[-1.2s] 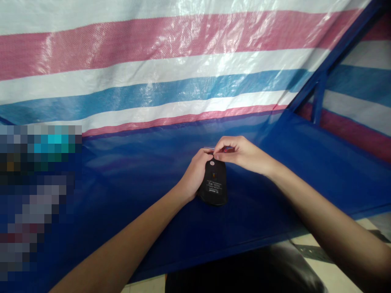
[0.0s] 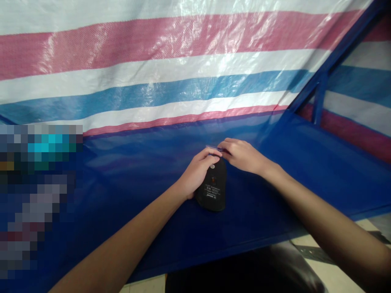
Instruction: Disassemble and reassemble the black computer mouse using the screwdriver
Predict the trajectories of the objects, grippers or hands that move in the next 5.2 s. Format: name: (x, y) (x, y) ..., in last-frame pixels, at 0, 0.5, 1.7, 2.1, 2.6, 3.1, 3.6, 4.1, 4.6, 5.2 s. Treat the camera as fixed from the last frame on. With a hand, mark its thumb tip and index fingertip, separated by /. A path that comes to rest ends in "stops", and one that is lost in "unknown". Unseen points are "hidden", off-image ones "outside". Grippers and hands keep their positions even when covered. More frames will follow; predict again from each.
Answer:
screwdriver with clear and red handle: (224, 151) (226, 136) (229, 138) (220, 136) (223, 133) (220, 134) (224, 137) (225, 138) (222, 136) (221, 136)
right hand: (220, 151)/(218, 153) (225, 138)/(228, 134) (215, 151)/(217, 144) (215, 150)/(222, 149) (216, 150)/(216, 153) (214, 150)/(217, 154) (213, 149)/(228, 154) (216, 150)/(217, 152) (214, 151)/(223, 154) (214, 152)/(223, 155)

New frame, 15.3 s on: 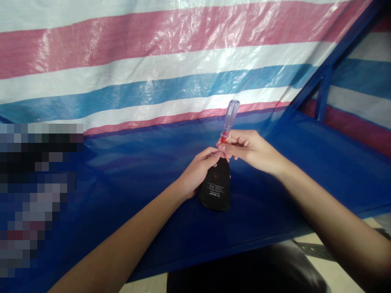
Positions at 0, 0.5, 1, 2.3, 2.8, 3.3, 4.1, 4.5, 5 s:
screwdriver with clear and red handle: (226, 132) (229, 132) (227, 131) (222, 131) (231, 132) (231, 132) (230, 131) (229, 131) (235, 131)

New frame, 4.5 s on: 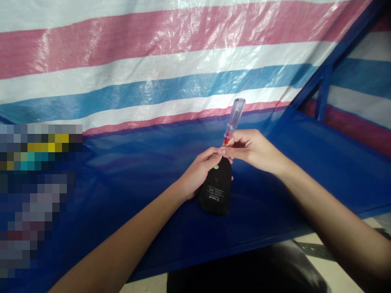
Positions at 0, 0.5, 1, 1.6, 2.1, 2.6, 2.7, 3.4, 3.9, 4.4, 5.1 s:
screwdriver with clear and red handle: (229, 131) (235, 131) (237, 128) (245, 125) (244, 126) (243, 127) (242, 127) (243, 127) (239, 131) (236, 134) (232, 134)
left hand: (226, 152)/(228, 157) (225, 153)/(226, 154) (225, 154)/(224, 155) (222, 157)/(224, 156) (221, 157)/(222, 155) (222, 158)/(223, 156) (222, 158)/(224, 156) (220, 158)/(220, 155) (218, 157)/(219, 153) (220, 157)/(221, 155) (223, 155)/(226, 157)
right hand: (218, 154)/(228, 155) (217, 151)/(226, 154) (218, 147)/(227, 149) (221, 138)/(230, 144) (222, 138)/(228, 143) (222, 138)/(228, 144) (222, 138)/(228, 144) (222, 137)/(229, 143) (217, 147)/(226, 149) (214, 151)/(223, 152) (215, 150)/(223, 155)

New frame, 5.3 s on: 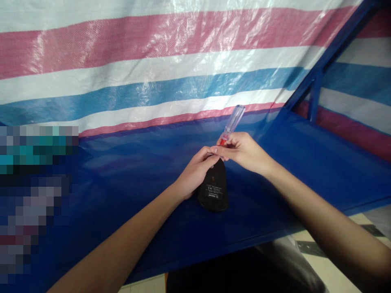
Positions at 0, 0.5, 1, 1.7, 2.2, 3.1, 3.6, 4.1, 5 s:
screwdriver with clear and red handle: (227, 134) (220, 133) (226, 132) (220, 129) (226, 129) (238, 127) (234, 130) stops
right hand: (210, 151)/(220, 156) (214, 149)/(217, 152) (215, 147)/(213, 149) (216, 146)/(214, 148) (214, 147)/(222, 148) (218, 139)/(225, 141) (215, 143)/(222, 144) stops

